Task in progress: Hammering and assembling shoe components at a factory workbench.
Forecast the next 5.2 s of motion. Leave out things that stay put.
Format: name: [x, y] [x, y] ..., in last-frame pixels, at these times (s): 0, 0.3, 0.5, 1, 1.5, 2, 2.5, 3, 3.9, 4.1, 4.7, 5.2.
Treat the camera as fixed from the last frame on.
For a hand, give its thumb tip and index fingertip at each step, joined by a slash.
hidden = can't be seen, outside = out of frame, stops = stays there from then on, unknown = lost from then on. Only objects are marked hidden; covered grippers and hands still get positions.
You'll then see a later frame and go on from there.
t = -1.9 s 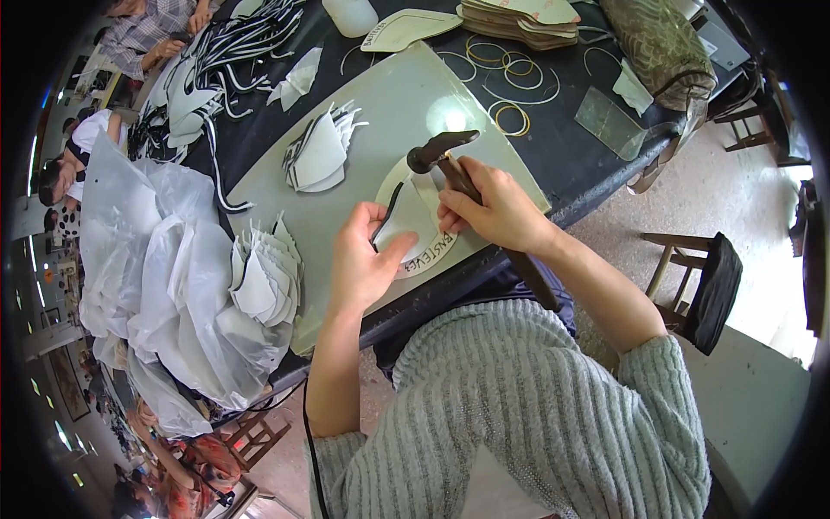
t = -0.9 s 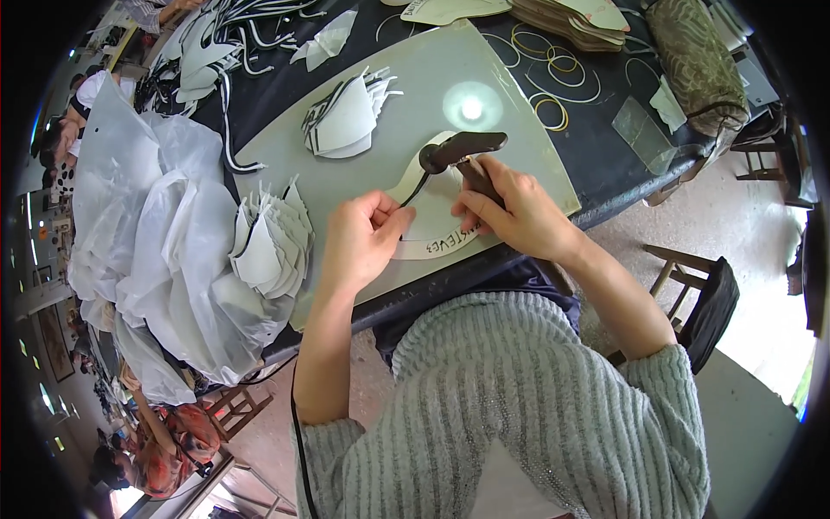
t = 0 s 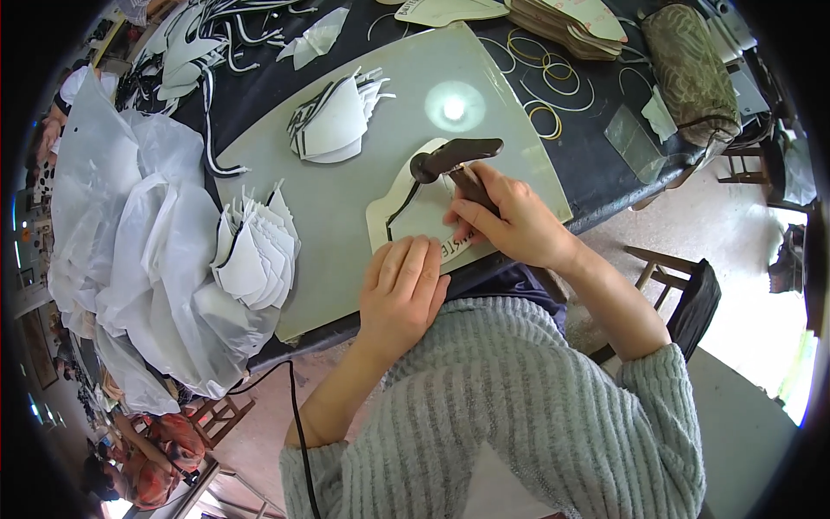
hammer with wooden handle: [475, 189] [495, 180] [483, 181] [509, 161] [512, 151] [511, 181] [517, 175] [506, 174] [495, 187] [496, 184] [479, 191] [499, 181]
cream template with handwritten letters: [419, 210] [419, 210] [419, 210] [422, 205] [428, 200] [445, 220] [460, 219] [457, 220] [430, 216] [427, 218] [433, 219] [436, 221]
white shoe piece with black trim: [421, 214] [419, 210] [419, 207] [420, 203] [428, 197] [438, 214] [452, 215] [450, 217] [422, 217] stops
left hand: [438, 276]/[437, 244] [432, 278]/[431, 249] [434, 270]/[433, 242] [443, 274]/[436, 238] [454, 237]/[447, 204] [432, 204]/[431, 190] [438, 206]/[446, 188] [438, 205]/[445, 188] [405, 217]/[406, 193] [409, 226]/[414, 201] [420, 230]/[419, 200] [426, 210]/[416, 202]
right hand: [457, 203]/[451, 183] [472, 190]/[464, 180] [464, 191]/[460, 182] [488, 167]/[490, 171] [484, 163]/[512, 158] [494, 191]/[518, 180] [504, 185]/[525, 177] [488, 178]/[516, 167] [479, 203]/[506, 191] [477, 200]/[504, 188] [465, 207]/[496, 196] [485, 194]/[511, 184]

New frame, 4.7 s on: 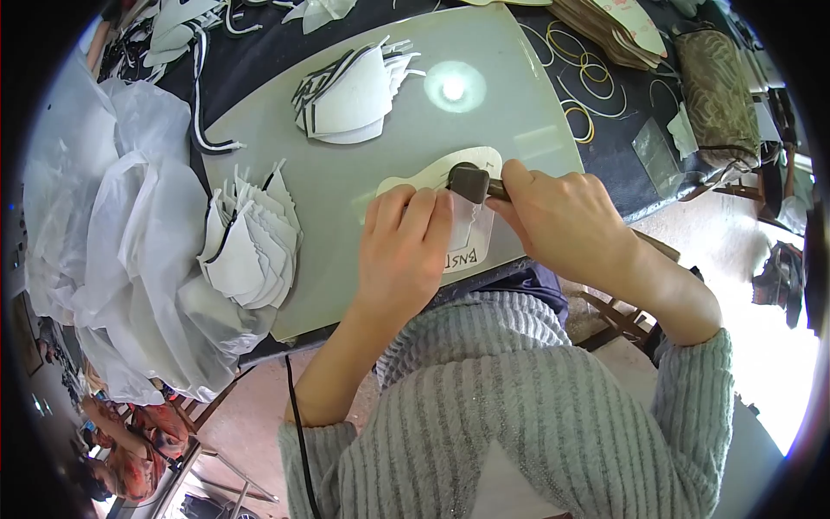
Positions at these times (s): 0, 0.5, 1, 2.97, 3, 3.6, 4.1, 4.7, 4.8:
hammer with wooden handle: [511, 193] [531, 183] [529, 183] [518, 191] [517, 188] [521, 182] [524, 199] [521, 191] [518, 203]
white shoe piece with black trim: [446, 217] [451, 216] [450, 213] [455, 216] [454, 215] [454, 219] [456, 226] stops
left hand: [440, 227]/[443, 195] [449, 206]/[440, 197] [454, 182]/[447, 185] [443, 228]/[449, 192] [443, 228]/[449, 192] [434, 228]/[444, 202] [428, 227]/[432, 204] [431, 238]/[440, 215] [433, 239]/[443, 217]
right hand: [494, 209]/[529, 201] [515, 196]/[543, 188] [514, 197]/[541, 189] [499, 203]/[535, 196] [497, 205]/[533, 198] [498, 198]/[535, 191] [503, 212]/[530, 200] [494, 213]/[525, 196] [499, 219]/[526, 205]

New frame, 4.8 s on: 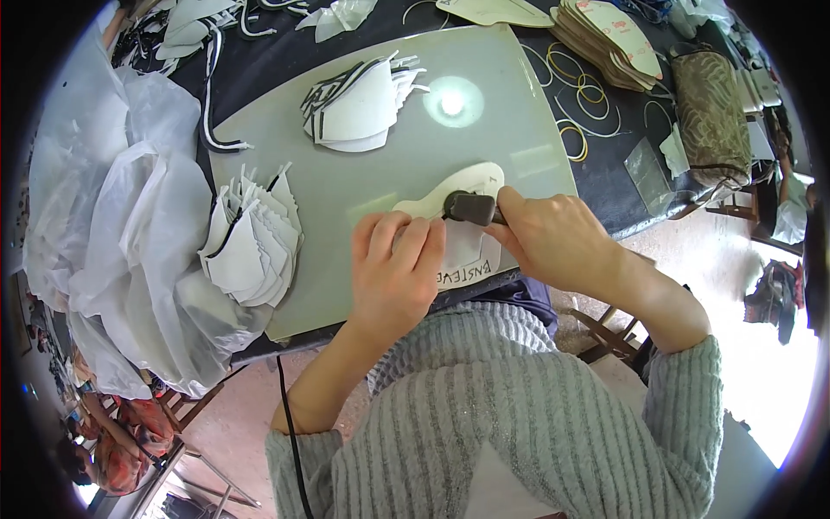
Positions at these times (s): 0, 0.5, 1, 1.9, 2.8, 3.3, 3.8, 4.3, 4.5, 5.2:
hammer with wooden handle: [511, 218] [510, 201] [504, 218] [485, 235] [461, 223] [518, 197] [529, 167] [473, 176] [505, 157] [497, 157]
cream template with handwritten letters: [454, 230] [454, 233] [452, 241] [450, 244] [440, 230] [439, 230] [430, 218] stops
white shoe piece with black trim: [455, 239] [454, 243] [450, 251] [443, 256] [437, 246] [439, 235] [434, 236] [437, 238] [450, 216] [227, 251]
left hand: [428, 250]/[438, 229] [418, 251]/[431, 231] [418, 249]/[421, 237] [414, 259]/[412, 240] [410, 253]/[396, 247] [401, 249]/[395, 242] [397, 237]/[391, 227] [407, 221]/[393, 204] [459, 224]/[421, 210] [191, 249]/[203, 260]
right hand: [492, 233]/[518, 220] [483, 226]/[518, 213] [480, 234]/[513, 221] [469, 252]/[496, 232] [442, 234]/[469, 218] [493, 203]/[523, 195] [504, 174]/[514, 171] [454, 192]/[476, 188] [471, 116]/[475, 154] [472, 131]/[479, 159]

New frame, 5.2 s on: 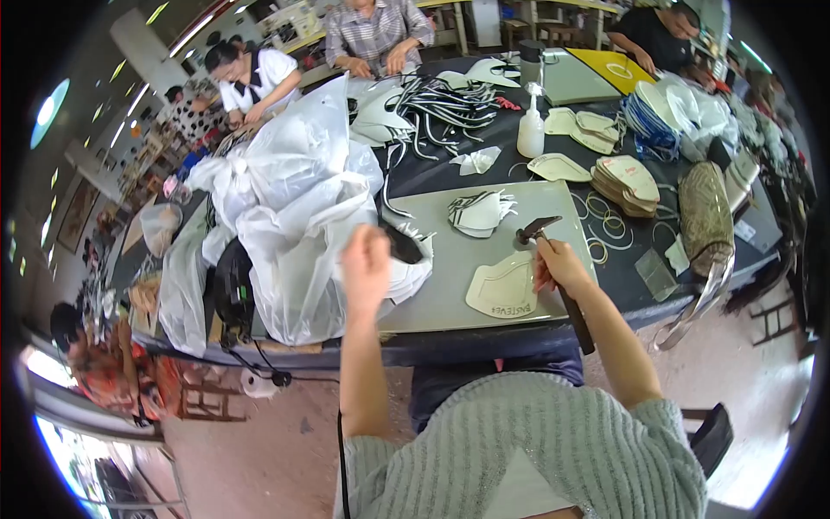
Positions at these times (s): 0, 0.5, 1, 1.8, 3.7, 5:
white shoe piece with black trim: hidden hidden hidden hidden [524, 229] [498, 263]
stack of white shoe pieces: [406, 269] [406, 269] [416, 272] [429, 280] [404, 222] [404, 222]
left hand: [376, 236]/[377, 246] [408, 263]/[376, 226] [428, 287]/[388, 236] [431, 306]/[411, 240] [515, 253]/[518, 235] [501, 267]/[490, 264]
right hand: [538, 241]/[540, 261] [551, 239]/[548, 263] [546, 237]/[542, 261] [539, 249]/[537, 268] [527, 234]/[535, 236] [535, 270]/[543, 273]

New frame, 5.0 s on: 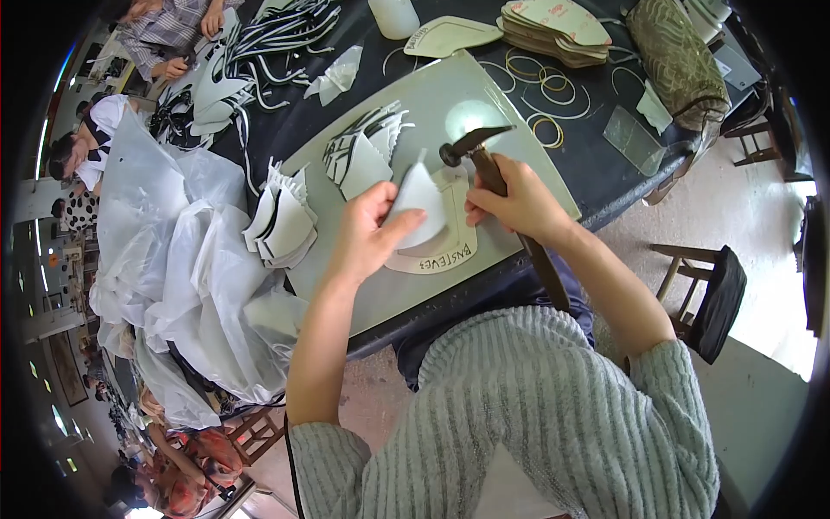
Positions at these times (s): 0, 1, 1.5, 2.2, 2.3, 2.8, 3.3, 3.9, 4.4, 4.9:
hammer with wooden handle: [493, 179] [490, 184] [464, 181] [463, 179] [458, 180] [491, 174] [498, 166] [495, 196] [502, 194] [493, 186]
cream template with handwritten letters: [437, 230] [437, 230] [437, 230] [437, 230] [437, 230] [454, 226] [446, 238] [457, 241] stops
white shoe piece with black trim: [416, 208] [433, 228] [433, 230] [439, 235] [436, 235] [454, 228] [443, 239] [454, 243] stops
left hand: [422, 211]/[407, 212] [436, 239]/[423, 226] [416, 240]/[401, 242] [425, 256]/[393, 248] [444, 278]/[409, 234] [477, 272]/[454, 219] [443, 278]/[433, 241] [443, 221]/[436, 218] [446, 225]/[448, 213] [448, 228]/[449, 214]
right hand: [469, 194]/[482, 192] [465, 198]/[478, 193] [453, 216]/[473, 192] [456, 214]/[473, 188] [452, 217]/[469, 189] [472, 193]/[490, 181] [480, 176]/[497, 173] [482, 208]/[504, 197] [488, 205]/[510, 196] [479, 206]/[501, 192]

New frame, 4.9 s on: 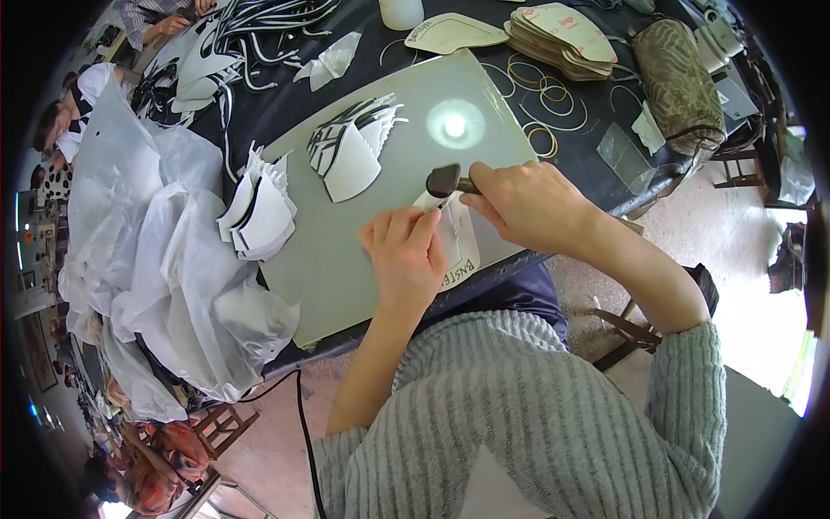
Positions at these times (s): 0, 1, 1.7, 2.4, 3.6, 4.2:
hammer with wooden handle: [485, 189] [488, 206] [475, 205] [493, 187] [517, 208] [516, 207]
left hand: [433, 228]/[436, 214] [429, 244]/[428, 226] [429, 242]/[430, 228] [434, 248]/[438, 232] [438, 220]/[435, 216] [441, 226]/[441, 218]
right hand: [469, 208]/[492, 196] [473, 219]/[500, 210] [457, 216]/[484, 205] [471, 219]/[500, 208] [496, 223]/[521, 212] [495, 221]/[521, 211]

